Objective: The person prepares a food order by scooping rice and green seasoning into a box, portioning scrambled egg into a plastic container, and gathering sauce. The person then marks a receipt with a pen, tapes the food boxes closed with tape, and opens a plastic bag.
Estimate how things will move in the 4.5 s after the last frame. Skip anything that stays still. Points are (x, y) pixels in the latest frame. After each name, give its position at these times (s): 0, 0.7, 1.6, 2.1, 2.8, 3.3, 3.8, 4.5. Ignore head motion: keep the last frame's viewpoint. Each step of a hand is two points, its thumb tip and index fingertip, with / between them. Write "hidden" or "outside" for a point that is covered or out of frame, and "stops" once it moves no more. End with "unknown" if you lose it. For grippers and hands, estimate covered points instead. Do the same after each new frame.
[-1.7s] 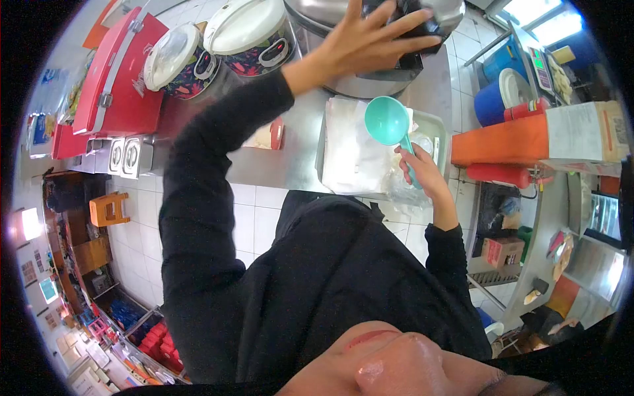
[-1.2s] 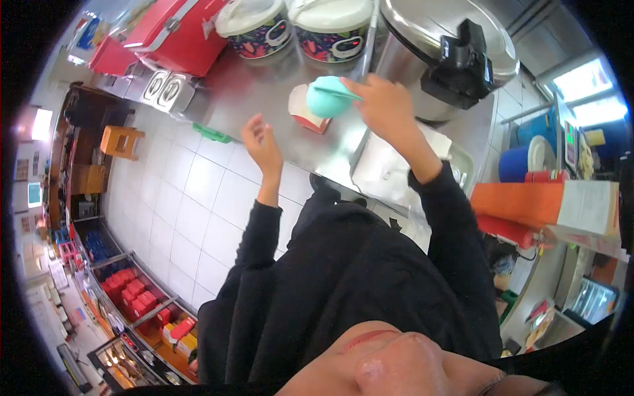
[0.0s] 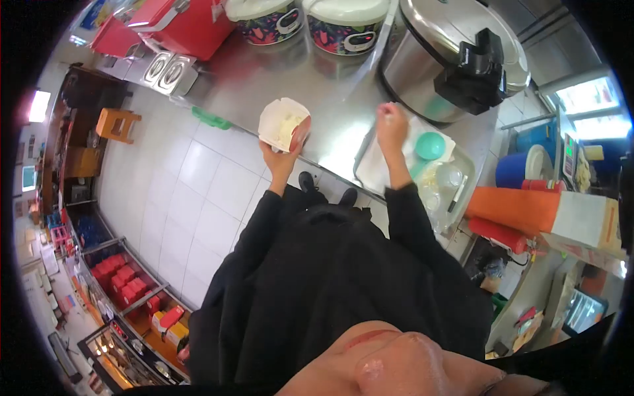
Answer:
red and white paper food box: (284, 125) (186, 163) (120, 119) (114, 119) (107, 98) (112, 103) (113, 100) (128, 84)
steel pan lid: (157, 68) (157, 68) (157, 68) (151, 54) (163, 69) stops
left hand: (301, 141)/(268, 130) (200, 175)/(178, 175) (129, 124)/(116, 129) (120, 122)/(112, 126) (112, 104)/(105, 102) (117, 109)/(109, 106) (118, 105)/(110, 103) (131, 91)/(124, 89)
right hand: (379, 112)/(382, 107) (190, 132)/(188, 129) (125, 83)/(127, 78) (149, 60)/(155, 52) (158, 75)/(163, 66) (165, 68)/(170, 59) (168, 68)/(173, 56) (172, 76)/(177, 65)

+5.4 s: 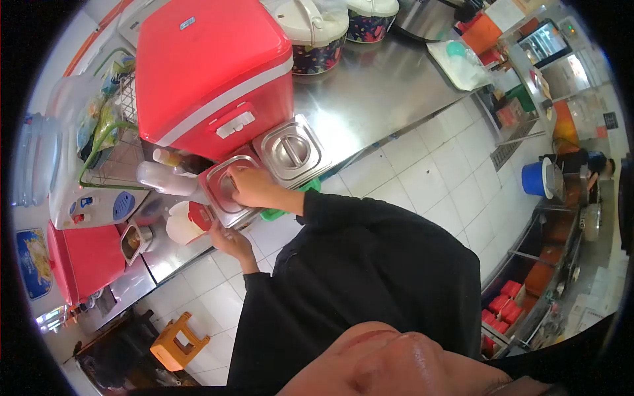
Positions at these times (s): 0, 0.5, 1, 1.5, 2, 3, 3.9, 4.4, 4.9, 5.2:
red and white paper food box: (188, 222) (188, 222) (188, 222) (188, 222) (188, 222) (208, 259) (485, 326) (521, 328) (534, 328) (536, 330)
steel pan lid: (231, 187) (255, 167) (248, 160) (224, 196) (188, 246) (188, 246) hidden hidden hidden hidden
white rice paddle: hidden hidden (219, 202) (188, 260) (182, 263) (209, 195) (478, 348) (518, 342) (531, 340) (533, 338)
left hand: (230, 219)/(217, 219) (234, 199)/(227, 187) (226, 226)/(216, 221) (198, 277)/(205, 261) (191, 284)/(203, 273) (221, 252)/(209, 271) (482, 313)/(487, 319) (518, 323)/(526, 319) (551, 296)/(551, 295) (553, 331)/(554, 332)
right hand: (237, 193)/(233, 173) (271, 173)/(261, 149) (262, 165)/(250, 147) (234, 193)/(227, 178) (205, 254)/(195, 236) (217, 215)/(229, 219) (481, 337)/(476, 341) (518, 337)/(518, 336) (531, 334)/(530, 336) (534, 337)/(530, 336)

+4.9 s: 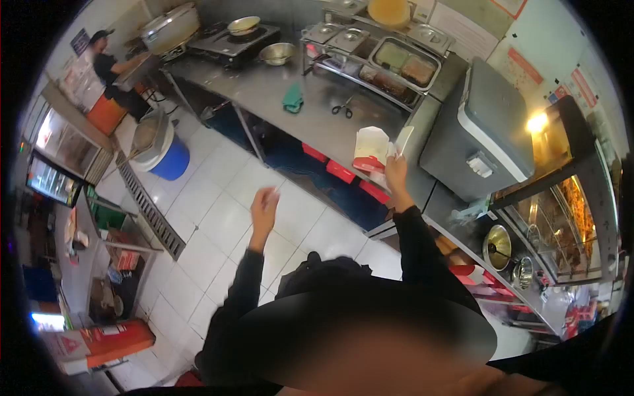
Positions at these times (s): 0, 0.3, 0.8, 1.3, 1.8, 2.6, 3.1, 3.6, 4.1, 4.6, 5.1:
red and white paper food box: (371, 150) (375, 131) stops
white rice paddle: (403, 143) (396, 131) (400, 146) stops
clear plastic container lid: (392, 55) (392, 55) (393, 55) (378, 19) (371, 70) (382, 74) (381, 78) (382, 77) (379, 74) (365, 74) (344, 80)
long seasoning spoon: hidden hidden hidden (399, 49) (401, 49) (399, 53) (391, 52) (394, 56) (402, 58) (409, 60) (388, 127)
left hand: (277, 195)/(274, 188) (370, 77)/(370, 73) (383, 63)/(397, 61) (367, 15)/(368, 13) (354, 56)/(362, 61) (374, 57)/(380, 61) (375, 60)/(382, 61) (375, 59)/(382, 60) (368, 53)/(376, 56) (351, 51)/(357, 51) (333, 56)/(339, 58)
right hand: (390, 156)/(394, 149) (394, 133)/(393, 140) (405, 140)/(413, 144) (413, 51)/(415, 53) (409, 54)/(411, 54) (397, 56)/(398, 53) (395, 55)/(398, 56) (397, 56)/(397, 58) (407, 57)/(405, 60) (411, 57)/(411, 61) (395, 132)/(393, 122)

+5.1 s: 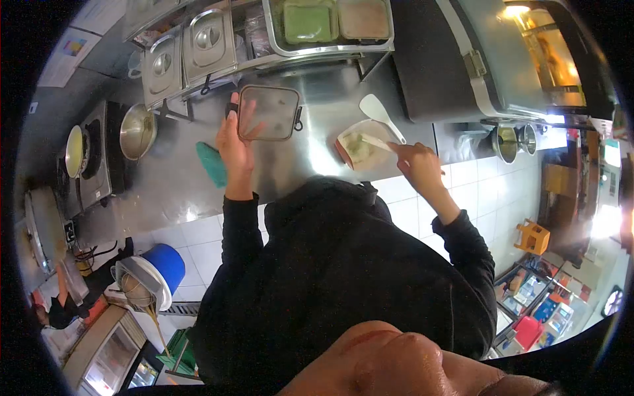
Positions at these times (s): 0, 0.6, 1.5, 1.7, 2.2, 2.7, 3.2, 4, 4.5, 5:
red and white paper food box: (364, 146) (364, 146) (364, 146) (364, 146) (364, 146) (361, 148) (360, 141) (357, 132) (361, 132) (363, 138)
white rice paddle: (378, 114) (378, 114) (378, 114) (378, 114) (374, 111) (375, 145) hidden hidden hidden hidden
clear plastic container lid: (268, 113) (258, 111) (315, 18) (312, 20) (310, 19) (310, 25) stops
long seasoning spoon: (388, 148) (388, 156) outside outside outside hidden hidden hidden hidden hidden
left hand: (231, 113)/(236, 98) (221, 116)/(232, 101) (310, 46)/(317, 35) (307, 50)/(315, 37) (325, 60)/(325, 37) (360, 168)/(344, 125) (359, 159)/(347, 127) (357, 151)/(344, 119) (362, 153)/(348, 119) (363, 157)/(354, 124)
right hand: (406, 159)/(394, 143) (402, 165)/(392, 153) outside (414, 24)/(410, 17) (382, 129)/(390, 124) (387, 145)/(389, 146) (374, 138)/(374, 136) (367, 131)/(368, 128) (370, 126)/(371, 123) (382, 140)/(383, 136)

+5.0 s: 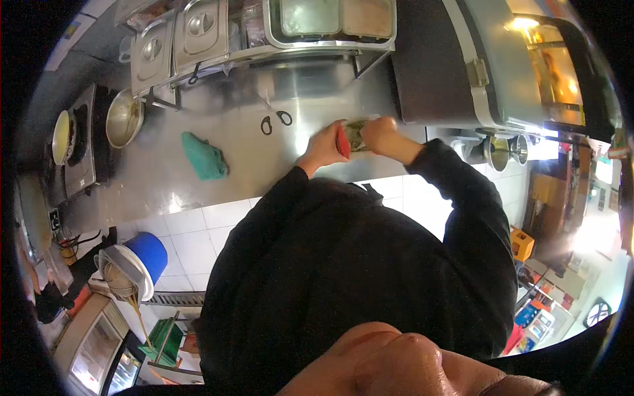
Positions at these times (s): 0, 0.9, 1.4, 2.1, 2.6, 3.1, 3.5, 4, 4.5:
red and white paper food box: (354, 137) (354, 134) (357, 137) (352, 138) (361, 143) (451, 275) (463, 300) (498, 325) (493, 344)
white rice paddle: hidden hidden hidden (374, 123) (396, 146) (467, 303) (470, 334) (475, 348) (470, 361)
left hand: (352, 157)/(346, 123) (353, 152)/(337, 118) (360, 153)/(336, 120) (338, 158)/(335, 115) (355, 162)/(348, 131) (443, 268)/(453, 246) (446, 301)/(455, 294) (486, 323)/(491, 319) (485, 342)/(488, 340)
right hand: (373, 141)/(374, 137) (365, 132)/(367, 127) (365, 128)/(369, 125) (393, 143)/(389, 131) (406, 170)/(403, 160) (459, 319)/(458, 312) (463, 341)/(464, 336) (472, 350)/(472, 348) (470, 361)/(468, 362)

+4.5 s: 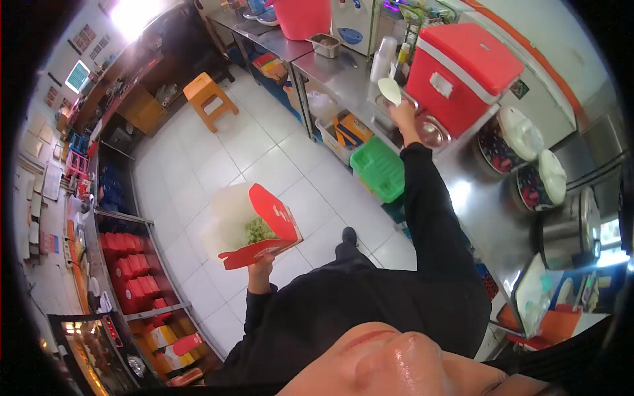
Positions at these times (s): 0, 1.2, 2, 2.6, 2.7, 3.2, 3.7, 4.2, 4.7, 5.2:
red and white paper food box: (252, 226) (249, 164) (239, 177) (237, 182) (231, 174) (151, 214) (114, 259) (118, 265) stops
steel pan lid: (394, 105) (427, 120) (392, 103) hidden hidden hidden hidden hidden hidden hidden
left hand: (269, 261)/(262, 246) (266, 179)/(246, 166) (263, 186)/(237, 182) (255, 184)/(234, 194) (250, 180)/(224, 187) (156, 240)/(144, 248) unknown
right hand: (391, 101)/(397, 99) (413, 104)/(419, 109) (388, 97)/(394, 100) (289, 106)/(284, 92) (266, 147)/(247, 132) (157, 212)/(143, 207) (116, 265)/(112, 250) (116, 252)/(111, 236) (114, 254)/(111, 242) (118, 249)/(116, 240)

